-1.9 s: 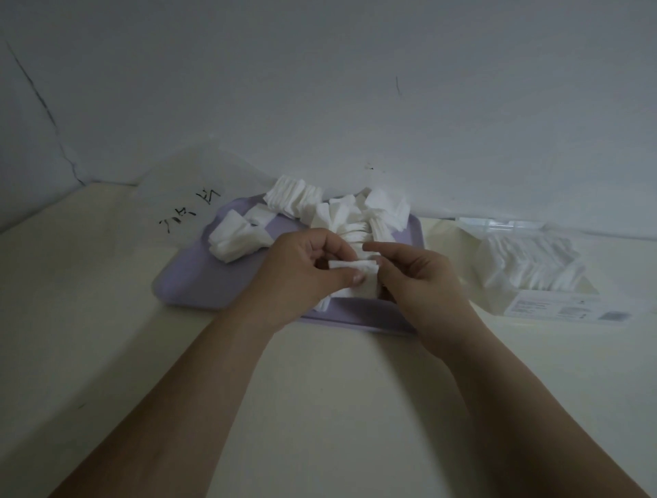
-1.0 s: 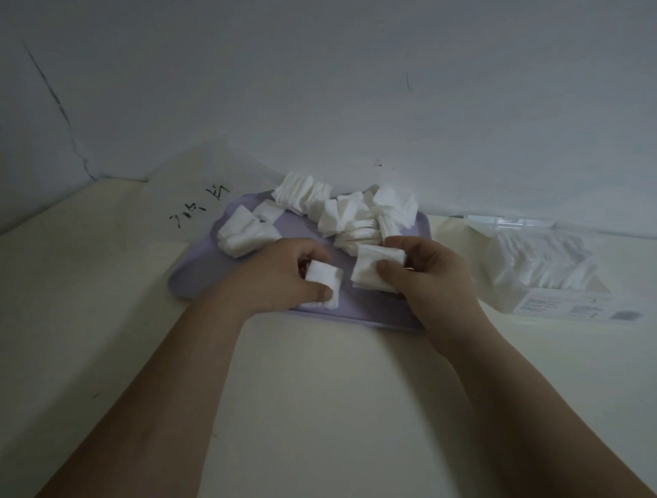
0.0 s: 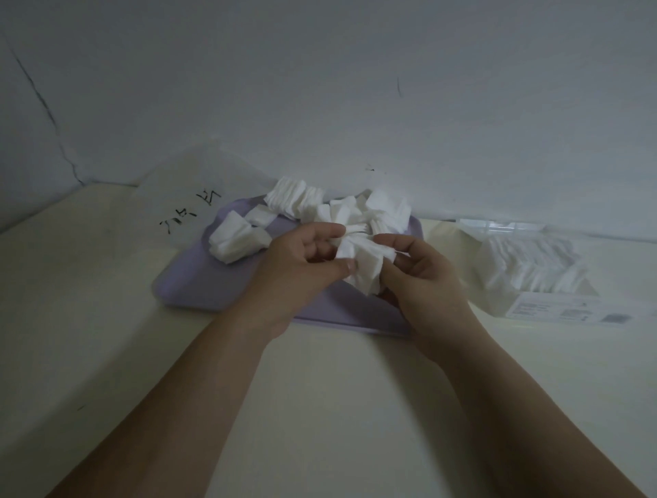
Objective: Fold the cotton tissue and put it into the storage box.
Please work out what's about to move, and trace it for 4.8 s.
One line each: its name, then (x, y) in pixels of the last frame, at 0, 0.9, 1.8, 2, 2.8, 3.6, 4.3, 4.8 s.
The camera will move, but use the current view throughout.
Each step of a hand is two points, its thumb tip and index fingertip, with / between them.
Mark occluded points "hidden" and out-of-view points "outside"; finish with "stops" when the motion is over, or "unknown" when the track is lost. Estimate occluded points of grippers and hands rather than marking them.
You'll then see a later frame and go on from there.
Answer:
stack of white cotton pads: (370, 263) (356, 275) (360, 271) (365, 258) outside (581, 275) hidden hidden
small stack of white cotton pads: (358, 264) (354, 278) (361, 275) (369, 264) outside hidden hidden hidden
thick stack of white cotton pads: (388, 209) (388, 209) (388, 209) (388, 209) (388, 209) (388, 209) (388, 209) (389, 227)
loose pile of white cotton pads: (237, 238) (237, 238) (237, 238) (237, 238) (237, 238) (237, 238) (237, 238) (251, 239)
left hand: (352, 263)/(345, 230) (360, 296)/(355, 282) (358, 283)/(354, 278) (364, 268)/(361, 250) (599, 279)/(595, 214) (591, 285)/(571, 257) (436, 284)/(441, 271) (272, 267)/(266, 242)
right hand: (378, 264)/(375, 248) (365, 264)/(364, 256) (362, 289)/(361, 241) (377, 262)/(385, 226) outside (592, 272)/(606, 273) (475, 260)/(446, 239) (321, 262)/(328, 201)

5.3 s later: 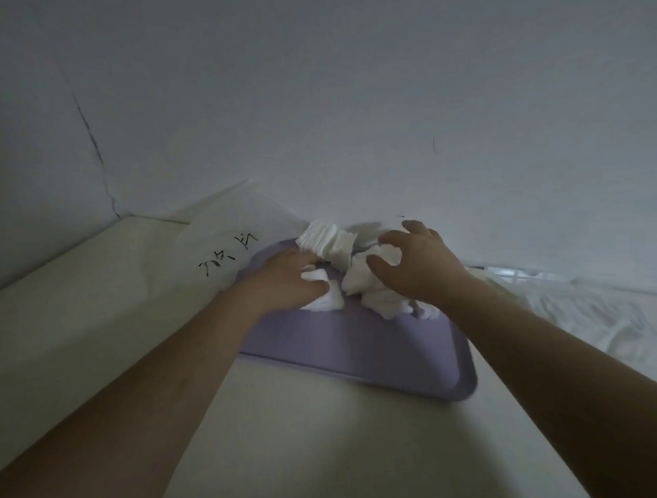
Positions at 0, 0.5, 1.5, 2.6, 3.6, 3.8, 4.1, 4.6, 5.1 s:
thick stack of white cotton pads: (422, 293) (422, 312) (453, 295) (432, 300) (456, 313) (439, 336) (436, 339) (447, 342) (463, 323)
loose pile of white cotton pads: (321, 292) (335, 303) hidden (397, 359) stops
left hand: (323, 285)/(322, 276) (341, 304)/(339, 287) (385, 299)/(397, 287) (412, 300)/(435, 281) (459, 362)/(442, 266) (478, 396)/(460, 262) (474, 392)/(483, 280) (484, 404)/(473, 262) (460, 350)/(459, 321)
right hand: (370, 260)/(378, 238) (392, 267)/(388, 282) (460, 304)/(462, 291) (458, 303)/(445, 289) (462, 316)/(441, 301) (448, 349)/(421, 325) (438, 339)/(406, 313) (435, 330)/(403, 317) (496, 279)/(451, 303)

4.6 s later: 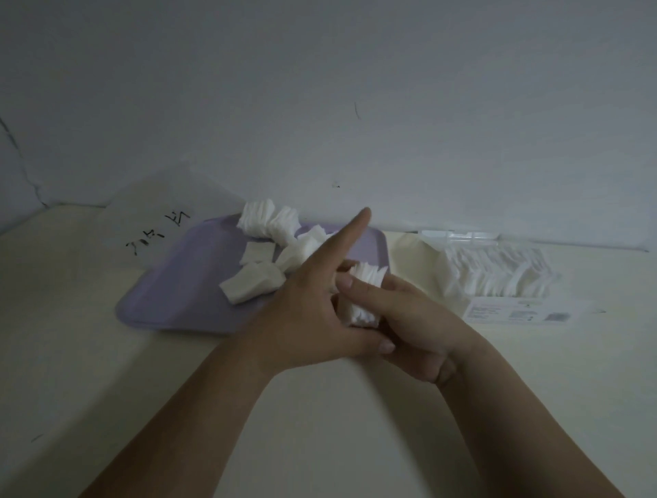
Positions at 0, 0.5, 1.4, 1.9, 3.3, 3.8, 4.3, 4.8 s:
thick stack of white cotton pads: (362, 295) (383, 278) (359, 266) (361, 266) (353, 281) (345, 286) (350, 283) (358, 274)
folded white cotton pads: (333, 323) (333, 323) (333, 323) (333, 323) (314, 286) (335, 295) (342, 292) (350, 279)
left hand: (387, 344)/(370, 215) (371, 300)/(370, 274) (336, 269)/(342, 234) (323, 257)/(332, 250) (320, 279)/(320, 255) (334, 279)/(339, 263) (334, 268)/(338, 261) (335, 268)/(338, 263)
right hand: (337, 279)/(317, 273) (399, 231)/(362, 258) (366, 285)/(359, 243) (368, 265)/(371, 242) (355, 283)/(352, 274) (348, 297)/(348, 280) (355, 294)/(343, 262) (371, 264)/(361, 260)

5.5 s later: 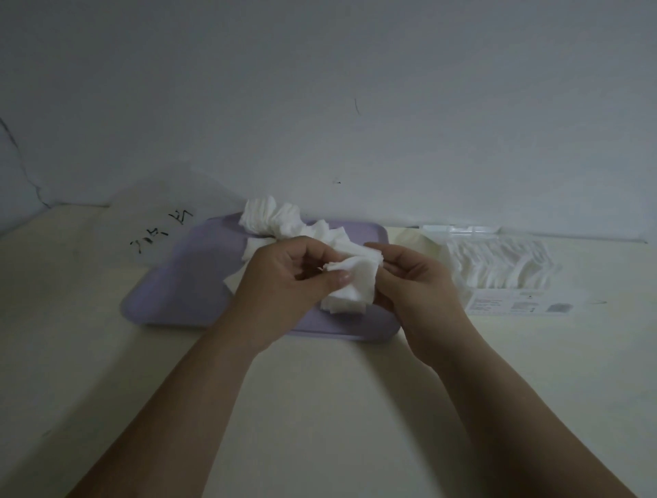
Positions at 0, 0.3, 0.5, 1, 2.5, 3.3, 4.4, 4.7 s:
thick stack of white cotton pads: (355, 275) (349, 270) (349, 269) (356, 270) (363, 271) (358, 267) (345, 289) (345, 291)
folded white cotton pads: (352, 279) (348, 272) (348, 271) (356, 273) (361, 273) (358, 267) (345, 290) (345, 292)
left hand: (345, 278)/(341, 263) (350, 280)/(325, 255) (353, 283)/(343, 254) (355, 287)/(355, 265) (343, 275)/(339, 264) (339, 269)/(332, 264) (347, 318)/(338, 285) (354, 316)/(347, 284)
right hand: (366, 271)/(362, 257) (366, 276)/(357, 252) (346, 302)/(352, 251) (370, 299)/(360, 244) (370, 282)/(373, 262) (343, 292)/(363, 242) (365, 317)/(357, 244) (366, 321)/(355, 242)

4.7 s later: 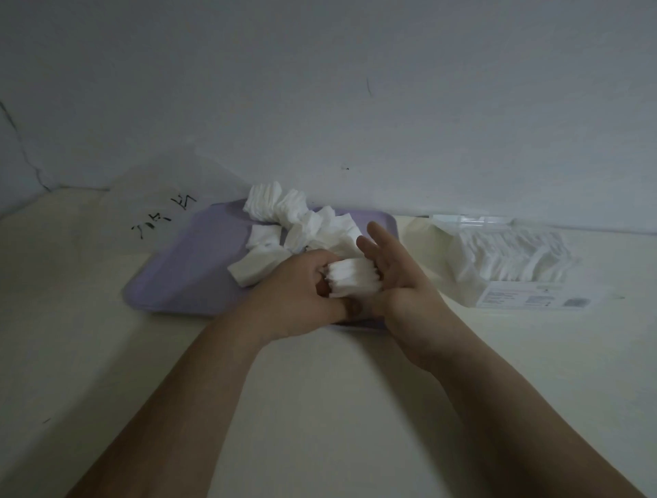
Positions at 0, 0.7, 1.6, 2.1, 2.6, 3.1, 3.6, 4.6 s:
clear plastic storage box: (518, 269) (518, 269) (518, 269) (532, 275) (518, 275) (516, 275) (532, 292) (532, 292)
thick stack of white cotton pads: (354, 281) (354, 266) (520, 235) (517, 255) (499, 257) hidden hidden hidden
folded white cotton pads: (354, 282) (354, 267) (520, 235) (517, 255) hidden hidden hidden hidden
flat stack of white cotton pads: hidden hidden hidden (380, 250) (380, 250) (380, 250) (370, 246) (350, 238)
left hand: (363, 308)/(356, 274) (355, 248)/(359, 236) (452, 205)/(470, 237) (487, 266)/(486, 260) (490, 265)/(472, 253) (487, 264)/(478, 267) (390, 274)/(396, 289) (262, 252)/(279, 256)
right hand: (375, 313)/(366, 231) (362, 276)/(372, 224) (521, 232)/(531, 225) (516, 240)/(519, 264) (478, 275)/(526, 271) (478, 269)/(531, 281) (405, 241)/(400, 249) (354, 239)/(344, 240)

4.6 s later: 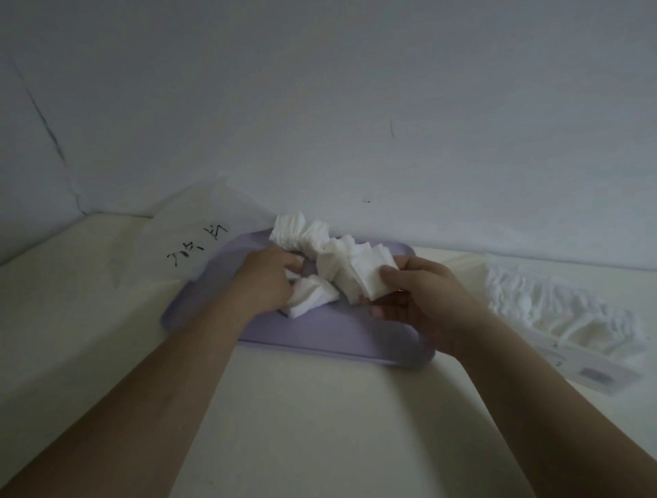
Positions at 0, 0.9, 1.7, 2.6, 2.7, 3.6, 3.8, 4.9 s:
thin white cotton pad: (291, 274) (268, 312) (372, 296) (379, 316) (376, 318) (365, 316) (373, 315) (358, 293)
flat stack of white cotton pads: (374, 271) (353, 302) (380, 298) (379, 314) (377, 315) (366, 314) (374, 313) (360, 292)
left hand: (287, 281)/(303, 286) (255, 313)/(256, 302) (355, 299)/(361, 291) (373, 328)/(367, 304) (369, 330)/(354, 336) (377, 331)/(367, 334) (374, 320)/(361, 332) (314, 310)/(299, 301)
right hand: (378, 273)/(369, 273) (357, 308)/(348, 299) (382, 293)/(375, 287) (393, 324)/(373, 314) (393, 324)/(376, 301) (379, 300)/(369, 271) (378, 299)/(372, 271) (363, 292)/(362, 287)

